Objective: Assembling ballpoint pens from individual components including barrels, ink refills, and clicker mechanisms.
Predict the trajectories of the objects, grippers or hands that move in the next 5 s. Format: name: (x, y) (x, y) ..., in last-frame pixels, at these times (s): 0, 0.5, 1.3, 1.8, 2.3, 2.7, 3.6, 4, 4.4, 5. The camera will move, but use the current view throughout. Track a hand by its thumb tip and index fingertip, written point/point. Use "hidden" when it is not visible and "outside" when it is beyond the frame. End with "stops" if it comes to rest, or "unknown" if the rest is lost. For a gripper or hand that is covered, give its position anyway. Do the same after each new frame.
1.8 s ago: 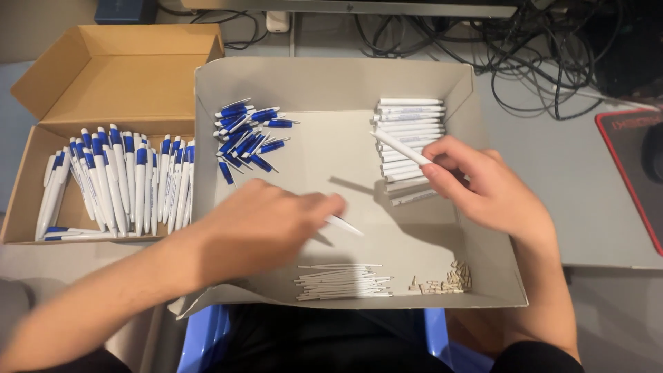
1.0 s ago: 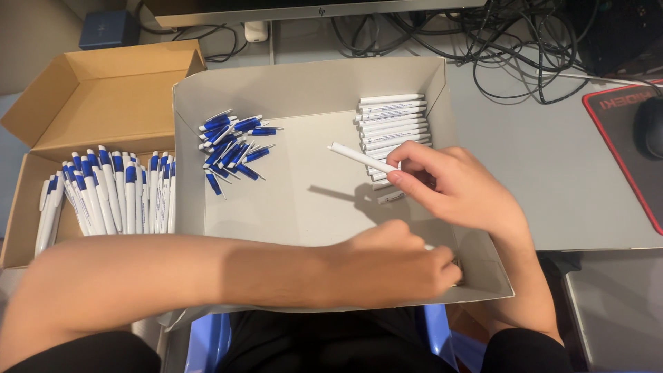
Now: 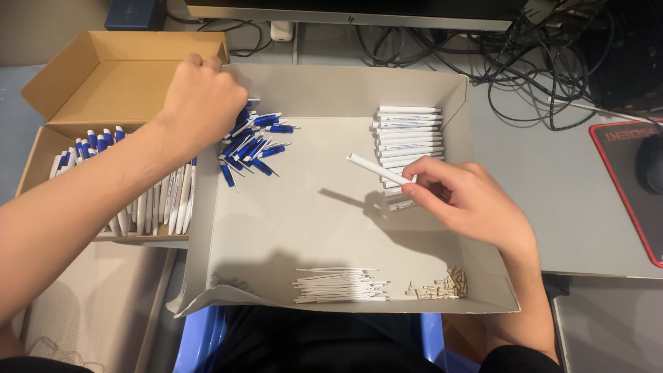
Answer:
white pen barrel: (383, 172) (382, 182) (392, 209) (394, 203) (395, 203) (400, 196) (405, 189) stops
thin white ink refill: hidden hidden hidden hidden hidden (351, 206) (329, 199) (324, 199) (328, 239) (338, 265)
left hand: (211, 103)/(216, 112) (218, 115)/(225, 126) (357, 214)/(349, 218) (343, 204)/(329, 222) (343, 207)/(339, 212) (311, 210)/(300, 218) (283, 207)/(268, 220) (278, 206)/(263, 219) (285, 223)/(274, 238) (298, 251)/(285, 254)
right hand: (407, 189)/(409, 192) (405, 193)/(404, 193) (396, 214)/(377, 196) (399, 208)/(383, 203) (401, 208)/(390, 205) (407, 200)/(399, 197) (412, 190)/(395, 188) (413, 187)/(399, 185) (412, 187)/(398, 188) (414, 191)/(398, 190)

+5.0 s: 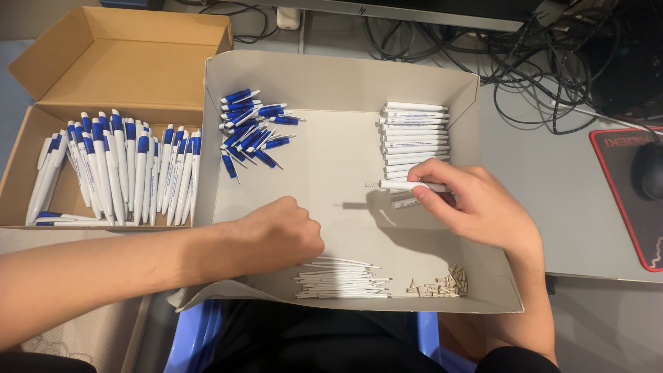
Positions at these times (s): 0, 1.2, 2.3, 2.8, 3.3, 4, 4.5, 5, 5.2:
white pen barrel: (416, 185) (410, 186) (402, 103) (396, 106) (412, 104) stops
small metal spring: (371, 185) hidden hidden (226, 251) (226, 251) (226, 251) (226, 251) hidden hidden
white pen barrel: hidden hidden hidden hidden (178, 175) (150, 157) (350, 199) (358, 199) (359, 197)
blue pen clicker: hidden hidden hidden hidden (183, 133) (134, 104) (278, 196) (308, 198) (303, 198)
left hand: (299, 245)/(287, 247) (245, 214)/(251, 227) (211, 112)/(220, 109) (180, 134)/(168, 127) (186, 135)/(188, 137) (135, 100)/(140, 87) (275, 209)/(264, 198) (302, 206)/(312, 198) (304, 201)/(314, 195)
right hand: (424, 188)/(407, 187) (416, 190)/(409, 189) (452, 99)/(440, 113) (448, 102)/(435, 115) (417, 123)/(427, 122) (437, 159)/(445, 160) (390, 213)/(369, 165) (389, 198)/(374, 196) (389, 203)/(370, 189)

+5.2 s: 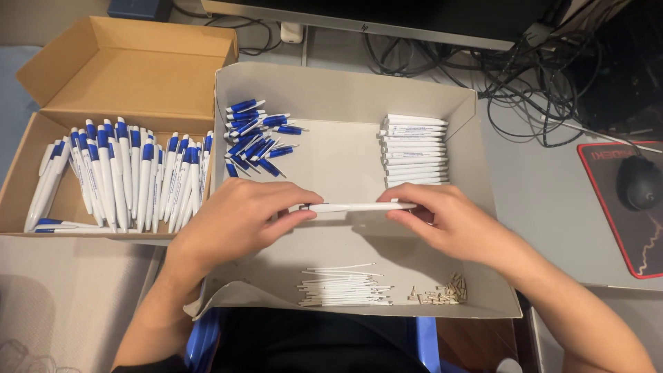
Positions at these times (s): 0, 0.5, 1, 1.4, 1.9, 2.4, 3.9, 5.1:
white pen barrel: (365, 207) (366, 212) (367, 215) (365, 219) (367, 219) stops
blue pen clicker: (311, 207) (317, 213) (319, 217) (319, 224) (318, 217) (319, 221) stops
left hand: (312, 211)/(322, 205) (313, 222)/(325, 209) (317, 224)/(329, 213) (317, 231)/(324, 223) (317, 226)/(326, 214) stops
right hand: (393, 213)/(375, 200) (396, 209)/(398, 228) (398, 212)/(405, 233) (395, 218)/(404, 232) (393, 225)/(396, 231) (395, 216)/(398, 230) (395, 223)/(389, 229) (403, 221)/(396, 231)

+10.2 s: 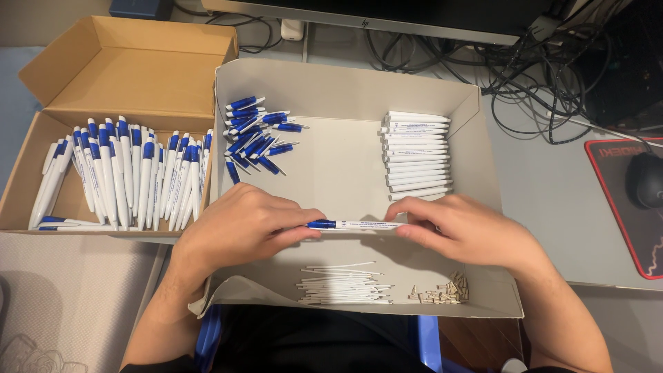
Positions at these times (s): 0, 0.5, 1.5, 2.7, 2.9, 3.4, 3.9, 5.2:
white pen barrel: (374, 225) (375, 225) (385, 213) (408, 170) (406, 172) (407, 172) (404, 173) (393, 200)
blue pen clicker: (322, 224) (322, 224) (312, 220) hidden hidden hidden (275, 105) (245, 103)
left hand: (315, 231)/(329, 217) (315, 231)/(329, 218) (304, 222)/(321, 218) (435, 256)/(446, 264) (444, 262)/(449, 271) (405, 263)/(424, 272) (241, 97)/(255, 93) (354, 205)/(359, 192)
right hand: (402, 228)/(396, 228) (402, 231)/(406, 229) (409, 222)/(401, 228) (435, 190)/(417, 186) (434, 190)/(419, 190) (435, 193)/(419, 190) (430, 193)/(419, 189) (422, 204)/(407, 201)

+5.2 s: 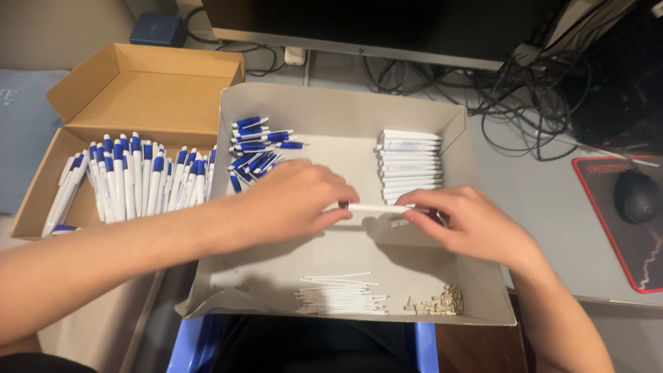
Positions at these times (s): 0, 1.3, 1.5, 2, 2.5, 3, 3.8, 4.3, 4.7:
white pen barrel: (384, 209) (405, 206) (408, 205) (416, 213) (445, 203) (433, 208) (429, 213) (417, 218) (399, 232)
thin white ink refill: hidden (351, 202) (346, 200) (347, 207) (340, 206) (338, 259) (348, 271) (335, 277) (335, 277)
left hand: (347, 213)/(352, 201) (314, 206)/(324, 209) (305, 204)/(317, 208) (307, 211)/(316, 216) (302, 214)/(303, 224) (305, 244)/(298, 254) (316, 261)/(332, 273) (359, 237)/(368, 213) (362, 236)/(359, 235)
right hand: (412, 213)/(398, 211) (394, 209)/(379, 205) (398, 208)/(381, 203) (398, 208)/(386, 214) (423, 201)/(420, 210) (414, 210)/(409, 215) (409, 214)/(403, 219) (399, 221)/(400, 225) (376, 234)/(378, 238)

